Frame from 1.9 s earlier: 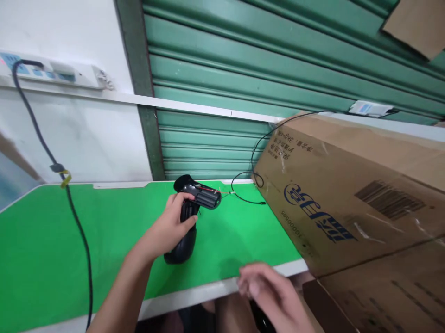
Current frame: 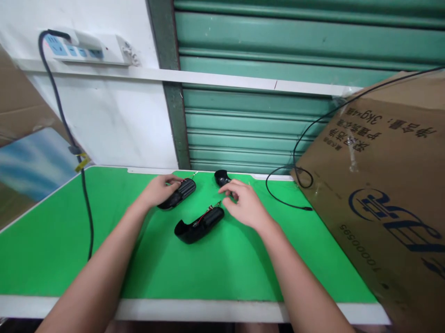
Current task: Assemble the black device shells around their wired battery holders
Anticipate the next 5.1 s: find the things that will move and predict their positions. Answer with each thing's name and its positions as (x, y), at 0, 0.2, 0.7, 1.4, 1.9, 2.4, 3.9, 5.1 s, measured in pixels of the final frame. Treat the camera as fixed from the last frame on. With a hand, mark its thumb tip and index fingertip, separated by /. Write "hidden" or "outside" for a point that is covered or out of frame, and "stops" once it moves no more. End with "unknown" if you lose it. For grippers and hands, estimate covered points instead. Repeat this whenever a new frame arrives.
black device shell with wired battery holder: (224, 180) (228, 185) (229, 183) (229, 185) (214, 193) (215, 208) (225, 205) (217, 195)
black device shell with wired battery holder: (200, 226) (200, 226) (212, 223) (184, 196) stops
black device shell with wired battery holder: (177, 193) (173, 193) (158, 191) stops
left hand: (180, 183)/(182, 183) (174, 182)/(174, 182) (214, 240)/(221, 212) (196, 191)/(181, 179) (202, 173)/(217, 179) (210, 204)/(225, 200) (228, 207)/(232, 188) (218, 194)/(219, 175)
right hand: (226, 199)/(217, 195) (239, 189)/(231, 188) (231, 190)/(238, 172) (232, 197)/(235, 174) (225, 207)/(222, 172) (238, 184)/(235, 174) (223, 184)/(226, 184) (223, 194)/(217, 178)

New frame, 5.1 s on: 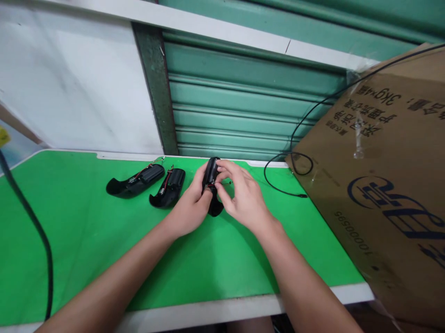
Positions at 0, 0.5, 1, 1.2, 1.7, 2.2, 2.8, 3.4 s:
right hand: (220, 184)/(214, 164) (220, 183)/(211, 172) (216, 185)/(211, 185) (225, 179)/(229, 164) (221, 186)/(221, 156) stops

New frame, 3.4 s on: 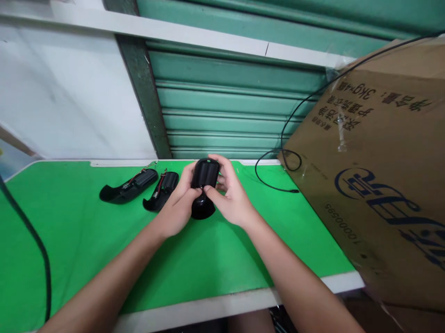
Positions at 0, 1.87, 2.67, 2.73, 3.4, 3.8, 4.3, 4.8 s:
black device shell with wired battery holder: (204, 188) hidden (61, 191) stops
black device shell with wired battery holder: (161, 191) (161, 191) (190, 184) (200, 181) (204, 197) (207, 207) (204, 201) (206, 200)
right hand: (207, 187)/(208, 159) (217, 173)/(216, 163) (200, 181)/(202, 180) (203, 176)/(204, 175) (207, 176)/(215, 189) (220, 168)/(218, 168) (221, 174)/(223, 164) (212, 181)/(211, 173)

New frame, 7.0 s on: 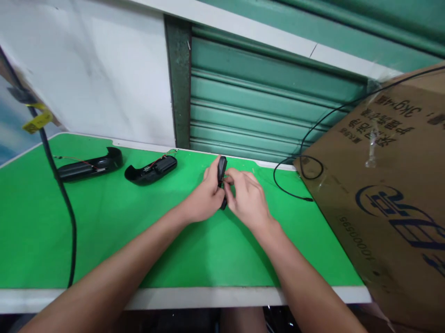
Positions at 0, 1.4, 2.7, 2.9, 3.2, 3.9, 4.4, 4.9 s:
black device shell with wired battery holder: (222, 181) (233, 183) (231, 185) (230, 185) (231, 188) (77, 150) (145, 170) (145, 172)
black device shell with wired battery holder: (151, 170) (151, 170) (151, 170) (151, 170) (151, 170) (153, 171) (212, 170) (212, 180)
left hand: (224, 193)/(222, 157) (229, 180)/(233, 164) (228, 181)/(234, 166) (230, 180)/(232, 163) (233, 186)/(235, 163) (84, 139)/(95, 129) (153, 164)/(152, 163) (206, 147)/(218, 166)
right hand: (228, 182)/(221, 175) (232, 182)/(236, 149) (229, 185)/(232, 154) (230, 179)/(232, 153) (230, 179)/(232, 154) (135, 190)/(129, 180) (213, 182)/(213, 179) (238, 185)/(245, 186)

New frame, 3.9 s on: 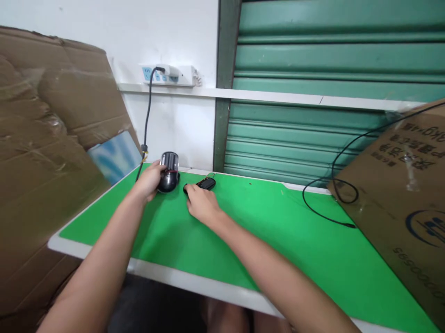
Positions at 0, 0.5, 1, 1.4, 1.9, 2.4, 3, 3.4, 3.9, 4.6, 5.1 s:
black device shell with wired battery holder: (168, 172) (198, 186) stops
black device shell with wired battery holder: (200, 187) (245, 188) (245, 196) (247, 191) (248, 192) (253, 226) (251, 208) stops
left hand: (169, 166)/(173, 160) (201, 182)/(199, 182) (240, 170)/(249, 185) (243, 176)/(261, 186) (233, 172)/(249, 180) (268, 207)/(274, 225) (256, 193)/(264, 201) (254, 191)/(257, 189) (252, 190)/(255, 185) stops
right hand: (190, 200)/(186, 192) (246, 197)/(246, 195) (268, 198)/(273, 200) (273, 180)/(267, 175) (268, 190)/(266, 182) (264, 186)/(258, 190) (261, 186)/(266, 191) (258, 193)/(254, 192) (256, 199)/(254, 184) (258, 200)/(257, 183) (259, 199)/(258, 184)

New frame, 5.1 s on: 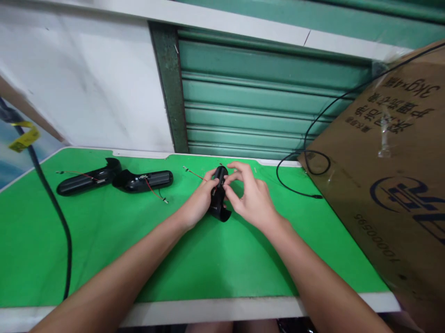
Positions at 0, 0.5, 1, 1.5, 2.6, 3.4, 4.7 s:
right hand: (227, 186)/(225, 168) (227, 187)/(225, 170) (226, 187)/(226, 173) (226, 189)/(226, 175) (226, 187)/(221, 183) (228, 186)/(228, 154) (223, 190)/(226, 158)

